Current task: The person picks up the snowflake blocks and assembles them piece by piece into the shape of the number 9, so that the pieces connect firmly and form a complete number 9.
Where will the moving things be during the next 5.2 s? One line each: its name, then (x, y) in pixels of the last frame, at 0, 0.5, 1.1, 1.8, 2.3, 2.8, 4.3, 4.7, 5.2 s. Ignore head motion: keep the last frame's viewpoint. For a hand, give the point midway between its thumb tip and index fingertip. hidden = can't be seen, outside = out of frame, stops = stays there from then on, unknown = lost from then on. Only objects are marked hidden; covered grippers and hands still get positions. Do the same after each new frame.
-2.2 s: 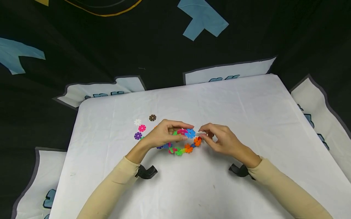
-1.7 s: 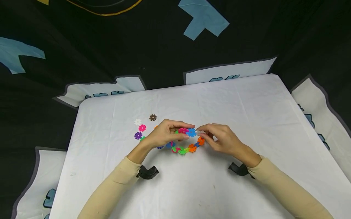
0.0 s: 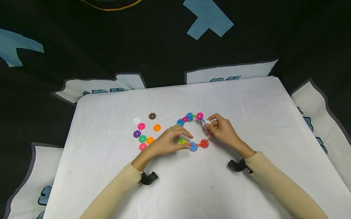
multicolored snowflake block ring: (193, 131) (191, 134) (188, 131) (185, 133) (185, 134) (186, 134) (186, 131) (188, 132) (189, 133)
white snowflake block: (207, 123) (208, 133) (203, 136) (196, 147) (194, 148) (195, 146) (195, 142) (194, 144) (197, 146)
left hand: (187, 142) (187, 149) (188, 146) (183, 148) (182, 148) (182, 146) (180, 143) (180, 145) (182, 146)
right hand: (201, 124) (202, 131) (198, 138) (191, 147) (191, 149) (191, 147) (190, 144) (190, 147) (193, 148)

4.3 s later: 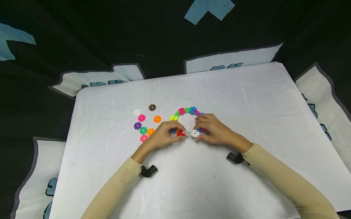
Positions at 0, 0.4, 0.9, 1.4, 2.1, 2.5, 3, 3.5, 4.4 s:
multicolored snowflake block ring: (186, 123) (188, 124) (190, 124) (190, 124) (192, 125) stops
white snowflake block: (195, 133) (195, 136) (197, 137) (198, 137) (197, 140) (198, 141) (197, 142) (196, 141) (192, 140)
left hand: (181, 135) (181, 137) (183, 138) (184, 136) (186, 138) (187, 140) (187, 141) (186, 141) (182, 138)
right hand: (191, 136) (191, 138) (194, 139) (194, 138) (194, 141) (193, 142) (192, 144) (191, 143) (200, 128)

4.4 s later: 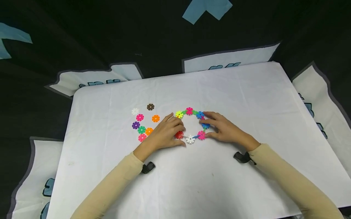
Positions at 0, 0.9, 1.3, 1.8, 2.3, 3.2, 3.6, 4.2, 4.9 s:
orange snowflake block: (149, 131) (149, 131) (149, 131) (149, 131) (149, 131) (149, 131) (149, 132) (151, 136) (207, 129)
left hand: (180, 137) (174, 126) (174, 127) (173, 127) (172, 127) (154, 134) (148, 134) (150, 135) (202, 127)
right hand: (198, 127) (201, 128) (202, 127) (201, 128) (201, 126) (196, 126) (198, 126) (209, 126) (205, 128)

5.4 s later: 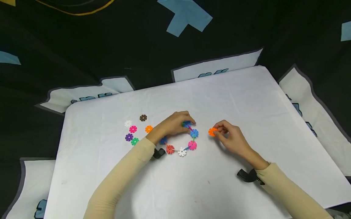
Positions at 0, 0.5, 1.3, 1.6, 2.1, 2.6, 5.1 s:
multicolored snowflake block ring: (179, 137) (182, 146) (180, 146) (179, 148) (177, 148) (177, 150) (184, 141)
white snowflake block: (182, 152) (195, 156) (192, 154) (194, 155) (192, 156) (193, 157) (201, 145)
orange snowflake block: (213, 132) (200, 129) (194, 133) (191, 134) (189, 134) (188, 137) (195, 124)
orange snowflake block: (149, 129) (149, 129) (149, 129) (149, 129) (149, 129) (149, 129) (173, 127)
hot pink snowflake block: (133, 129) (133, 129) (133, 129) (133, 129) (133, 129) (133, 129) (170, 118)
left hand: (189, 129) (183, 135) (182, 137) (182, 138) (180, 137) (181, 139) (163, 109)
right hand: (209, 131) (197, 129) (189, 134) (188, 135) (187, 135) (187, 136) (192, 135)

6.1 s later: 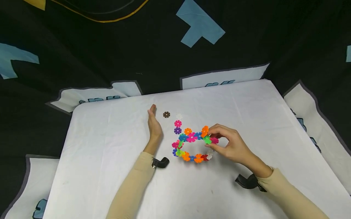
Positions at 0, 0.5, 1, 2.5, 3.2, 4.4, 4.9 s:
multicolored snowflake block ring: (194, 147) (193, 147) (177, 149) (167, 152) stops
white snowflake block: (211, 153) (210, 152) (192, 152) (180, 159) stops
orange snowflake block: (205, 131) (202, 130) (182, 134) (175, 146) (181, 144) (182, 144) (184, 146)
orange snowflake block: (188, 131) (188, 131) (188, 131) (193, 138) (192, 142) stops
brown snowflake block: (166, 114) (176, 113) stops
left hand: (151, 107) (162, 110) (171, 142) (170, 148) (177, 147) stops
right hand: (203, 141) (199, 140) (184, 140) (186, 139) (186, 146) stops

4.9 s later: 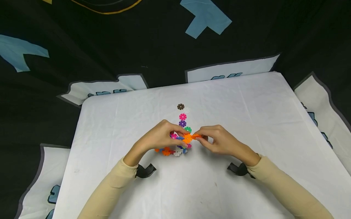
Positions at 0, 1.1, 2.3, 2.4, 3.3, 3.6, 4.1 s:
orange snowflake block: (188, 139) (185, 144) (179, 137) (179, 136) (183, 134) (183, 134) (181, 138)
orange snowflake block: (196, 136) (191, 143) (186, 135) stops
coral pink snowflake block: (184, 137) (184, 137) (195, 136) (197, 134) stops
left hand: (183, 140) (181, 146) (177, 138) (177, 138) (182, 138) stops
right hand: (190, 139) (186, 143) (189, 137) (191, 135) (192, 131) (191, 132) (188, 132)

